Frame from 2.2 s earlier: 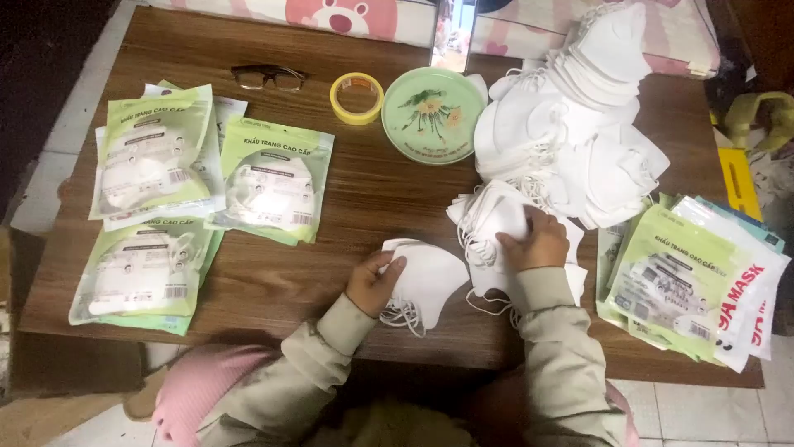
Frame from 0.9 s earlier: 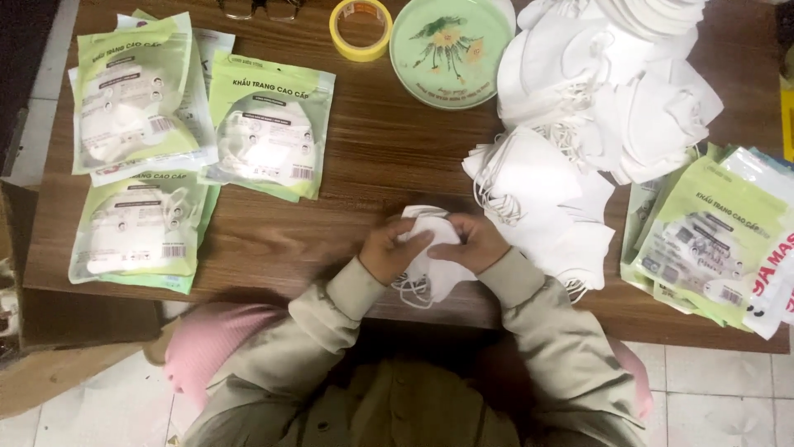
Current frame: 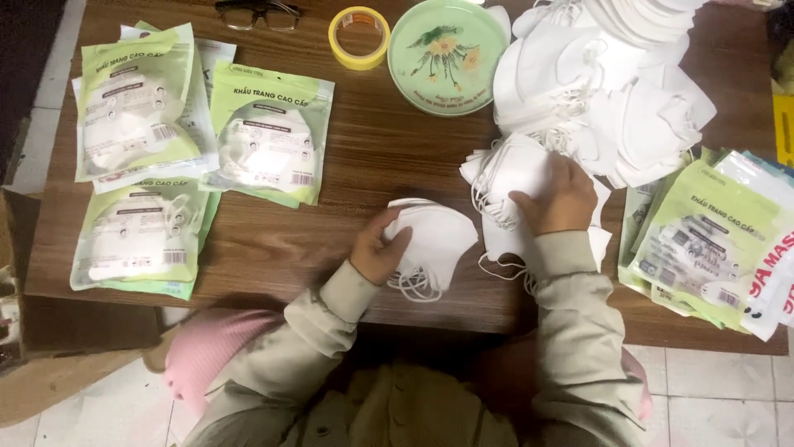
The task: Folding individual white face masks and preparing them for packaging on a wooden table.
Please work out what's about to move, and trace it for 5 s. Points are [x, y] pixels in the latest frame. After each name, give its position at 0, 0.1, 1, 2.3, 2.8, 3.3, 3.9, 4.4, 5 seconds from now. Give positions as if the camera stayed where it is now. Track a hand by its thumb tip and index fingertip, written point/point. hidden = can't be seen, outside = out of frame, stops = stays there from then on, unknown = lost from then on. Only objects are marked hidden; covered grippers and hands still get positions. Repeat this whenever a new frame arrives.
stack of white face masks: [432, 241] [432, 241] [411, 228] [426, 240] [420, 234] [425, 244] stops
white face mask: [516, 174] [516, 174] [462, 237] hidden hidden hidden hidden hidden hidden
white face mask: hidden hidden hidden [514, 176] [484, 207] [435, 252] hidden hidden hidden
left hand: [406, 230]/[407, 209] [407, 228]/[403, 192] [404, 219]/[411, 212] [412, 219]/[417, 213] [402, 214]/[402, 209] [410, 220]/[425, 220] [405, 214]/[421, 224] [406, 216]/[421, 230] [404, 213]/[418, 231]
right hand: [515, 193]/[556, 154] [515, 195]/[553, 157] [473, 211]/[481, 200] [516, 194]/[548, 157] [499, 184]/[509, 179] [445, 225]/[448, 221] [508, 187]/[551, 156] [513, 194]/[546, 158] [541, 175]/[549, 171]

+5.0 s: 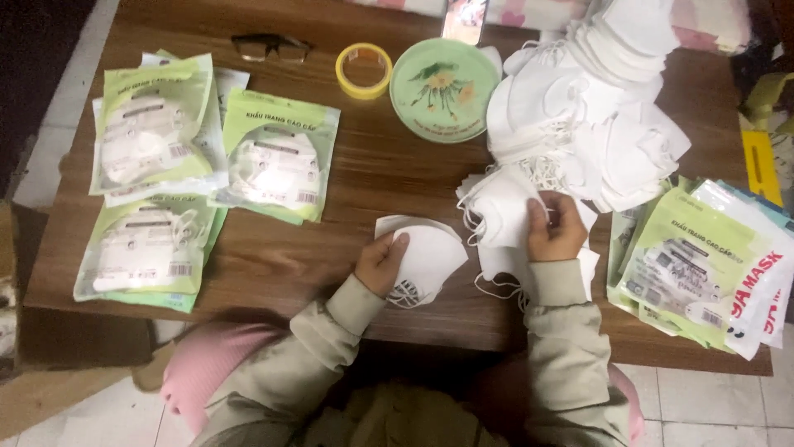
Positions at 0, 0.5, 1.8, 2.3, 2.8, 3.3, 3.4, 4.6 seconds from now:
white face mask: [506, 205] [508, 204] [500, 218] [440, 273] [439, 269] [428, 262] [428, 265] hidden
left hand: [405, 231]/[417, 249] [407, 231]/[419, 254] [409, 236]/[420, 247] [400, 232]/[418, 243] [410, 236]/[426, 249] [409, 240]/[404, 212] [411, 243]/[406, 214] [413, 249]/[429, 246]
right hand: [532, 199]/[539, 195] [509, 224]/[540, 202] [506, 229]/[520, 212] [448, 256]/[449, 236] [448, 250]/[451, 236] [427, 264]/[439, 226] [431, 262]/[440, 228] [511, 205]/[526, 189]

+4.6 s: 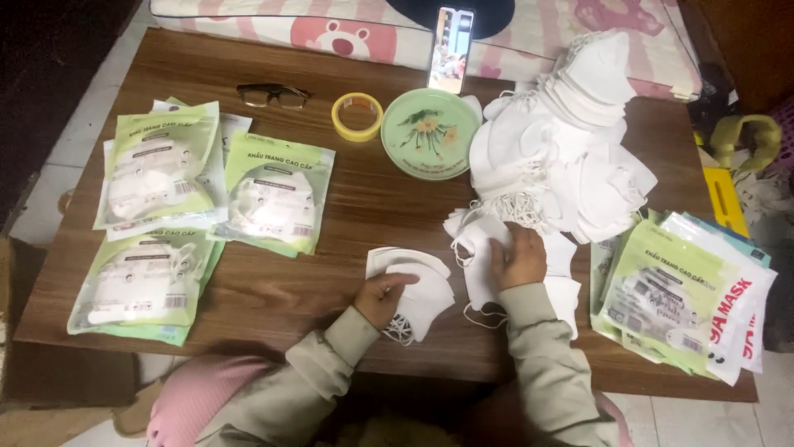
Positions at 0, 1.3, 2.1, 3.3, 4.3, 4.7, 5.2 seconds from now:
stack of white face masks: [414, 289] [416, 287] [416, 286] [378, 266] [396, 275] [409, 285] [413, 286]
white face mask: hidden hidden hidden [461, 256] [451, 267] [415, 287] hidden
left hand: [402, 282]/[417, 279] [405, 274]/[412, 272] [402, 273]/[409, 273] [352, 251]/[359, 247] [385, 263]/[390, 260] [391, 268]/[403, 268] [393, 266]/[397, 264]
right hand: [495, 239]/[508, 224] [496, 256]/[510, 237] [481, 262]/[481, 253] [462, 261]/[479, 236] [471, 247]/[479, 241] [433, 265]/[440, 260] [467, 244]/[478, 234]

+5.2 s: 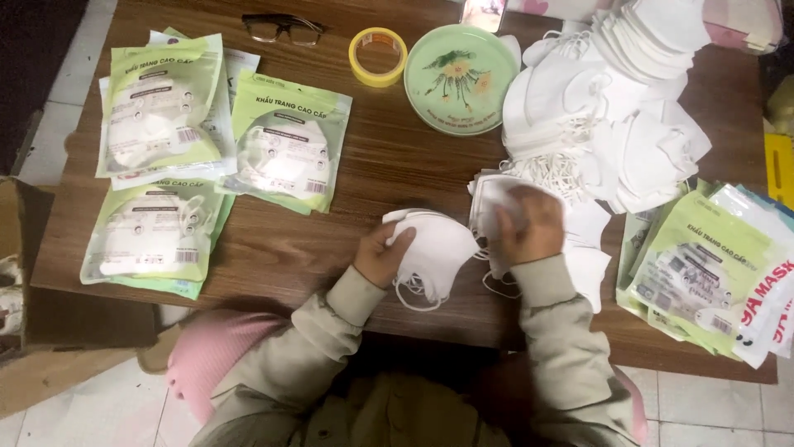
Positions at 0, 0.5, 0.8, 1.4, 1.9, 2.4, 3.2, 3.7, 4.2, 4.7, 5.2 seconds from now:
stack of white face masks: [434, 248] [437, 252] [429, 250] [436, 260] [434, 249] [429, 240] [431, 240] [431, 241] [417, 237] [426, 247] [437, 248]
white face mask: [499, 205] [505, 209] [504, 210] [445, 270] hidden hidden hidden hidden hidden hidden hidden
white face mask: hidden hidden hidden hidden [502, 202] [503, 209] [512, 205] [509, 207] [466, 255] [446, 264] hidden
left hand: [415, 227]/[419, 224] [408, 231]/[406, 197] [406, 234]/[417, 225] [435, 259]/[433, 245] [419, 233]/[421, 232] [407, 225]/[409, 223] [409, 225]/[415, 221] [409, 226]/[415, 223] [412, 227]/[418, 225] [426, 241]/[434, 236] [412, 230]/[423, 228]
right hand: [497, 206]/[510, 196] [507, 215]/[533, 186] [526, 203]/[537, 199] [440, 259]/[451, 244] [502, 218]/[504, 214] [518, 217]/[541, 192] [524, 208]/[554, 190] [522, 215]/[546, 191] [484, 232]/[491, 224] [457, 241]/[464, 236] [517, 213]/[557, 180]

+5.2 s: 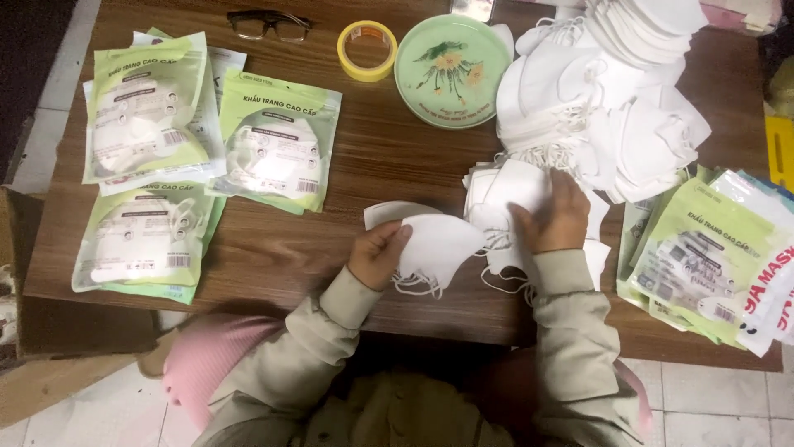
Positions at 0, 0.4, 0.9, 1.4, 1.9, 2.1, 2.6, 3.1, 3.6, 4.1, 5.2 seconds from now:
stack of white face masks: [432, 245] [431, 245] [421, 239] [415, 242] [425, 247] [425, 250] [427, 237] stops
white face mask: [514, 194] [513, 196] [494, 226] [469, 253] [441, 262] [439, 262] hidden hidden hidden hidden hidden
left hand: [406, 228]/[417, 225] [404, 228]/[416, 225] [401, 221]/[409, 217] [402, 222]/[410, 217] [413, 228]/[422, 225] [421, 235]/[428, 230] [396, 219]/[403, 213] [397, 218]/[403, 213] [398, 219]/[405, 215] [398, 219]/[403, 215] [403, 223]/[408, 215]
right hand: [513, 206]/[553, 171] [516, 208]/[550, 174] [504, 202]/[514, 197] [480, 232]/[485, 225] [453, 236]/[456, 231] [446, 239]/[452, 234] [509, 211]/[535, 180] [515, 207]/[535, 184] [523, 205]/[535, 198] [531, 198]/[541, 197] [508, 204]/[534, 179]

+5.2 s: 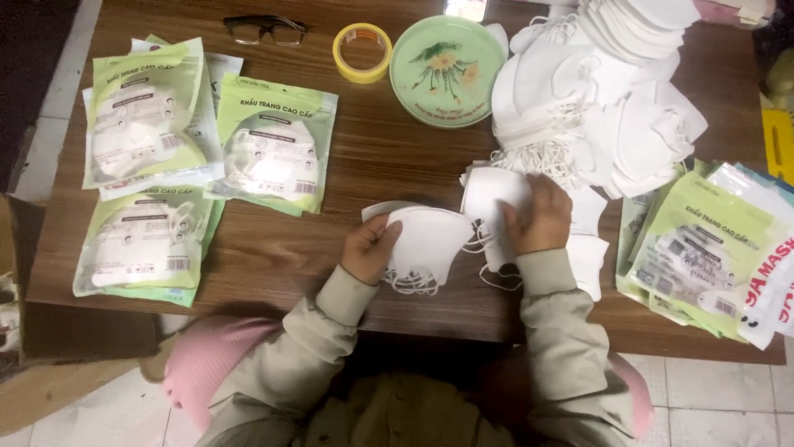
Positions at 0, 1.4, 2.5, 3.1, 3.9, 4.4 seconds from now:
stack of white face masks: [426, 241] [426, 246] [419, 247] [426, 249] [385, 220] [412, 236]
white face mask: [494, 196] [435, 248] hidden hidden hidden hidden
white face mask: hidden [489, 192] [483, 215] [433, 250] hidden hidden
left hand: [400, 223]/[405, 215] [404, 228]/[407, 222] [403, 227]/[405, 221] [406, 226]/[413, 220] [337, 195]/[350, 195] [379, 210]/[388, 211]
right hand: [504, 202]/[529, 176] [467, 216]/[473, 210] [509, 201]/[516, 197] [453, 227]/[456, 225] [409, 218]/[419, 201] [492, 209]/[523, 176]

